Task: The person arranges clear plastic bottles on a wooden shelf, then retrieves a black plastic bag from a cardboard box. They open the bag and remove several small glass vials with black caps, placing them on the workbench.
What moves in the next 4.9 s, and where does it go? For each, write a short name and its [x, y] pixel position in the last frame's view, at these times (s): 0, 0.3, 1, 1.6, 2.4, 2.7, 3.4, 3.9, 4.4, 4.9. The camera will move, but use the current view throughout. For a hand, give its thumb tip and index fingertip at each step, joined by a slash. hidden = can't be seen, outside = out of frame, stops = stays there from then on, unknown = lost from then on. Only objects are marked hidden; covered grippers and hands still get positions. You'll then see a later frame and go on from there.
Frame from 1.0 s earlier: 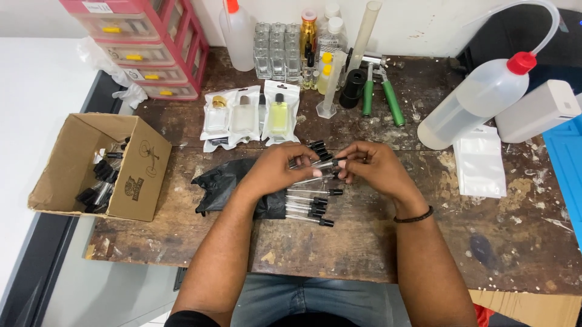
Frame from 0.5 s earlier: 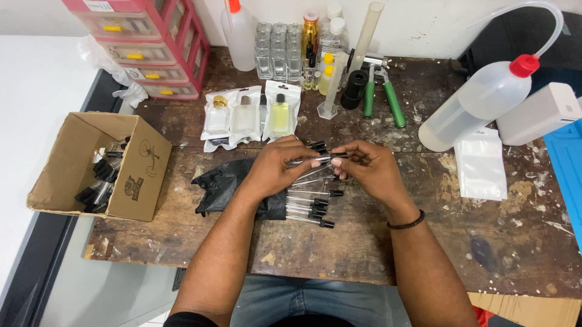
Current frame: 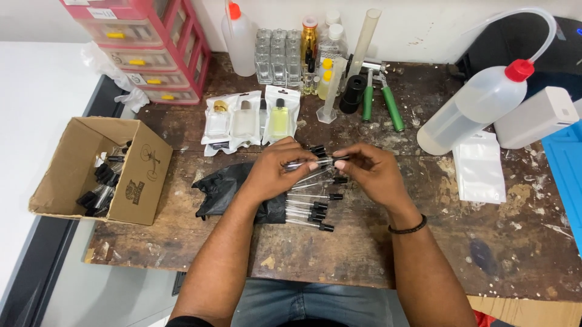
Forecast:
glass vial with black cap: [316, 195] [316, 195] [316, 195] [316, 195] [315, 198] [314, 193] [311, 188] [312, 176] [310, 169] [315, 168]
left hand: [313, 164]/[314, 161] [308, 156]/[312, 156] [319, 179]/[319, 174] [321, 180]/[320, 174] [307, 190]/[306, 189] [302, 198]/[302, 197] [306, 196]/[303, 189] [313, 182]/[318, 179] [308, 171]/[314, 171] [315, 176]/[318, 169]
right hand: [338, 164]/[337, 154] [354, 157]/[356, 152] [339, 170]/[338, 163] [342, 176]/[341, 168] [342, 202]/[338, 196] [334, 198]/[332, 191] [322, 194]/[321, 188] [330, 179]/[325, 168] [337, 170]/[335, 161] [331, 172]/[330, 161]

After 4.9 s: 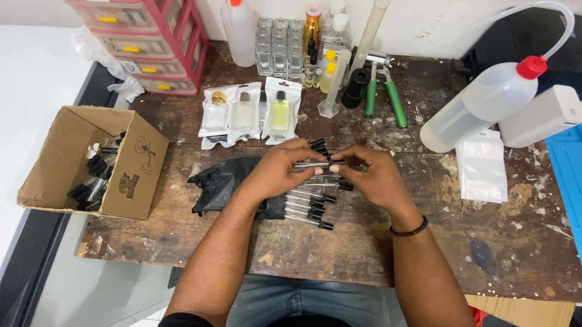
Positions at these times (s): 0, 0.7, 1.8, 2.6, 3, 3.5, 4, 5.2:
glass vial with black cap: [309, 193] [309, 193] [306, 193] [313, 178] [316, 173] [323, 169] [333, 182] [335, 197]
left hand: [317, 172]/[320, 164] [311, 175]/[309, 171] [299, 192]/[296, 190] [310, 185]/[310, 178] [312, 181]/[312, 177] [314, 170]/[316, 173] [314, 173]/[317, 175] [307, 193]/[312, 187]
right hand: [333, 168]/[333, 157] [333, 174]/[330, 168] [315, 206]/[316, 199] [326, 181]/[325, 177] [325, 181]/[324, 159] [333, 171]/[332, 162] [339, 172]/[337, 162] [344, 186]/[341, 178]

